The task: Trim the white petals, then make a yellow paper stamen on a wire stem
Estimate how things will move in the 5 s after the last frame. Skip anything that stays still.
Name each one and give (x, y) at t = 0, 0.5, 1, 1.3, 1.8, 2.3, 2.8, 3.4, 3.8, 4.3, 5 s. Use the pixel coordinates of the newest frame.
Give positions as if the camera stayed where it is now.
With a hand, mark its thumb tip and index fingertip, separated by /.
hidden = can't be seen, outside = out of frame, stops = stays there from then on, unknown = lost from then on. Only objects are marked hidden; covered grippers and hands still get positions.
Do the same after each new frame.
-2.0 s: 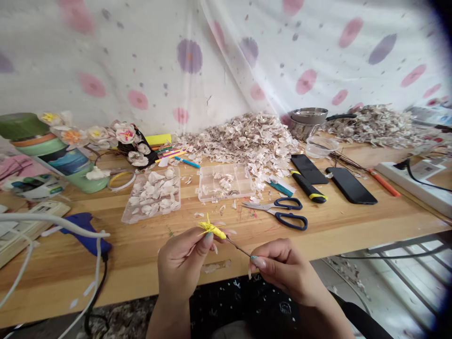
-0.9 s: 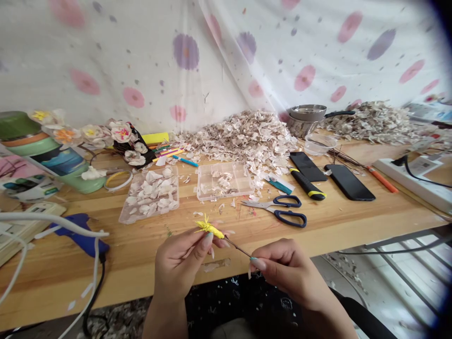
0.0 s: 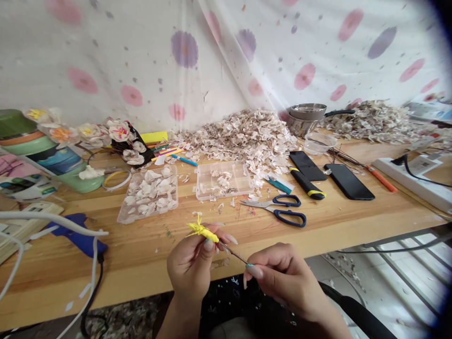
yellow paper stamen on wire stem: (217, 240) (217, 243) (219, 246) (220, 241) (222, 234) (228, 216) (235, 216) (231, 222) (226, 227) (225, 236) (227, 244)
left hand: (213, 240)/(218, 229) (209, 249)/(215, 234) (210, 246)/(218, 236) (212, 249)/(217, 226) (218, 238)/(224, 226) (202, 225)/(210, 227) (194, 216)/(194, 214) (207, 234)/(212, 219) (206, 231)/(216, 216) (206, 229)/(218, 227) (207, 240)/(226, 228)
right hand: (249, 268)/(241, 291) (248, 270)/(242, 293) (252, 275)/(244, 296) (252, 268)/(245, 291) (252, 261)/(246, 282) (252, 244)/(247, 252) (251, 233)/(254, 238) (250, 235)/(254, 242) (246, 240)/(251, 248) (247, 243)/(254, 252) (245, 251)/(251, 253)

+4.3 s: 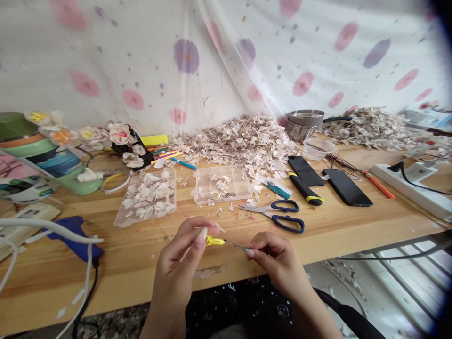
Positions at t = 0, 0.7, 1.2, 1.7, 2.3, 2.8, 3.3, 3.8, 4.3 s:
yellow paper stamen on wire stem: (222, 242) (224, 250) (225, 240) (227, 236) (231, 243) (237, 239) (233, 246) stops
left hand: (203, 235)/(215, 233) (203, 247)/(222, 235) (207, 249)/(207, 233) (210, 238)/(215, 234) (205, 237)/(208, 234) (199, 257)/(197, 250) (208, 252)/(210, 238) (211, 253)/(215, 243) (205, 244)/(213, 245)
right hand: (244, 249)/(252, 258) (242, 257)/(249, 260) (244, 252)/(252, 258) (252, 246)/(257, 258) (255, 249)/(260, 261) (258, 247)/(259, 255) stops

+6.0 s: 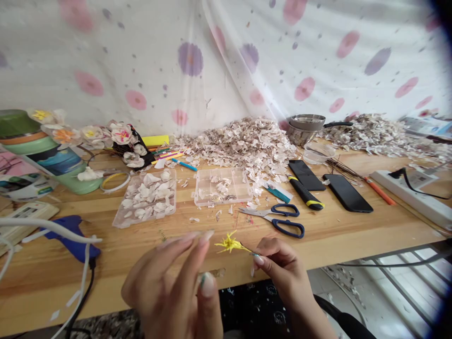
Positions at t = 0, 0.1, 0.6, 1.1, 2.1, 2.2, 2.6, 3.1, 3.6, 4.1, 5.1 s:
yellow paper stamen on wire stem: (239, 246) (239, 245) (237, 239) (238, 231) (240, 229) (240, 230) (240, 239) (243, 247) (242, 248) (242, 251) (248, 278)
left hand: (209, 267)/(211, 233) (221, 267)/(223, 231) (223, 252)/(225, 225) (224, 246)/(228, 215) (225, 247)/(225, 211) (224, 248)/(224, 212) (219, 265)/(234, 248) (214, 273)/(219, 242) (225, 258)/(240, 231) (218, 258)/(224, 250) (221, 250)/(231, 266)
right hand: (255, 258)/(259, 261) (256, 256)/(260, 262) (255, 251)/(258, 260) (260, 249)/(260, 257) (259, 247)/(255, 254) (259, 248)/(256, 255) (258, 255)/(255, 260) (257, 257)/(253, 262) (256, 259)/(254, 266) (257, 260)/(256, 267) (263, 274)/(259, 282)

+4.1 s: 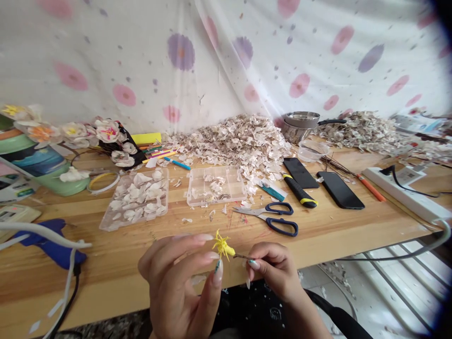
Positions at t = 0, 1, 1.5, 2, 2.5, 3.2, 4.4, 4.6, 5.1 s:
yellow paper stamen on wire stem: (233, 253) (238, 282) (231, 292) (233, 266) (234, 259) (231, 253) (231, 259) (229, 261) (237, 262)
left hand: (207, 263)/(212, 256) (209, 256)/(220, 272) (220, 274)/(212, 305) (213, 263)/(214, 285) (219, 252)/(232, 266) (219, 251)/(222, 251) (214, 257)/(220, 273) (214, 251)/(220, 274) (210, 247)/(214, 279)
right hand: (249, 262)/(249, 269) (255, 277)/(252, 285) (254, 281)/(252, 288) (248, 262)/(240, 257) (233, 259)/(231, 272) (235, 260)/(233, 277) (234, 267)/(232, 286) (234, 269)/(229, 284) (239, 270)/(234, 285)

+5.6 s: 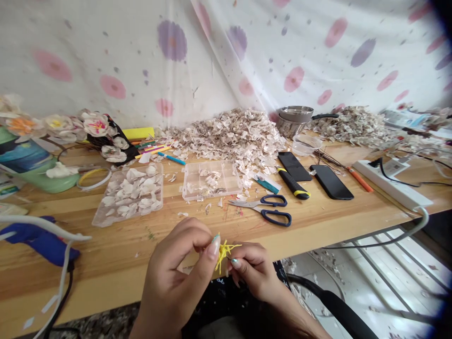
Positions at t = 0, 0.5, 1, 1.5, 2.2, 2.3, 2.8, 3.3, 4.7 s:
yellow paper stamen on wire stem: (226, 253) (228, 251) (225, 253) (225, 248) (230, 233) (230, 234) (229, 236) (231, 225) (232, 220)
left hand: (211, 239)/(214, 262) (219, 233)/(219, 260) (220, 229)/(230, 226) (222, 223)/(231, 212) (229, 233)/(237, 226) (229, 232)/(236, 229) (214, 224)/(225, 221) (211, 216)/(230, 214) (228, 217)/(229, 213)
right hand: (232, 260)/(228, 278) (234, 258)/(229, 274) (232, 260)/(228, 279) (233, 252)/(230, 270) (236, 251)/(232, 267) (235, 252)/(230, 268) (235, 251)/(231, 267) (238, 246)/(234, 242) (232, 238)/(225, 255)

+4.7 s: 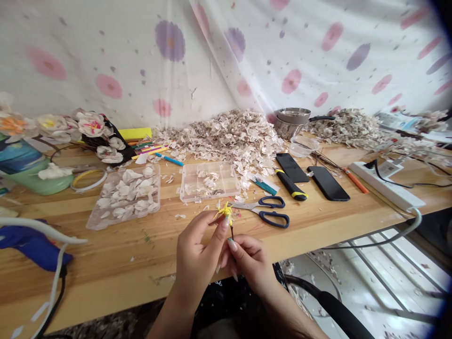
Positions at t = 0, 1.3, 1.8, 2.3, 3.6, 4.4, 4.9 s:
yellow paper stamen on wire stem: (230, 222) (231, 221) (235, 223) (208, 217) (192, 220) (192, 219) (196, 217)
left hand: (226, 220)/(227, 216) (236, 226)/(235, 217) (233, 228)/(230, 213) (217, 219)/(217, 222) (186, 222)/(189, 218) (185, 222)/(187, 215) (185, 227)/(192, 220)
right hand: (230, 241)/(223, 258) (236, 235)/(234, 243) (233, 236)/(236, 241) (234, 233)/(228, 239) (309, 217)/(302, 234) (329, 187)/(331, 192) (324, 193)/(324, 190)

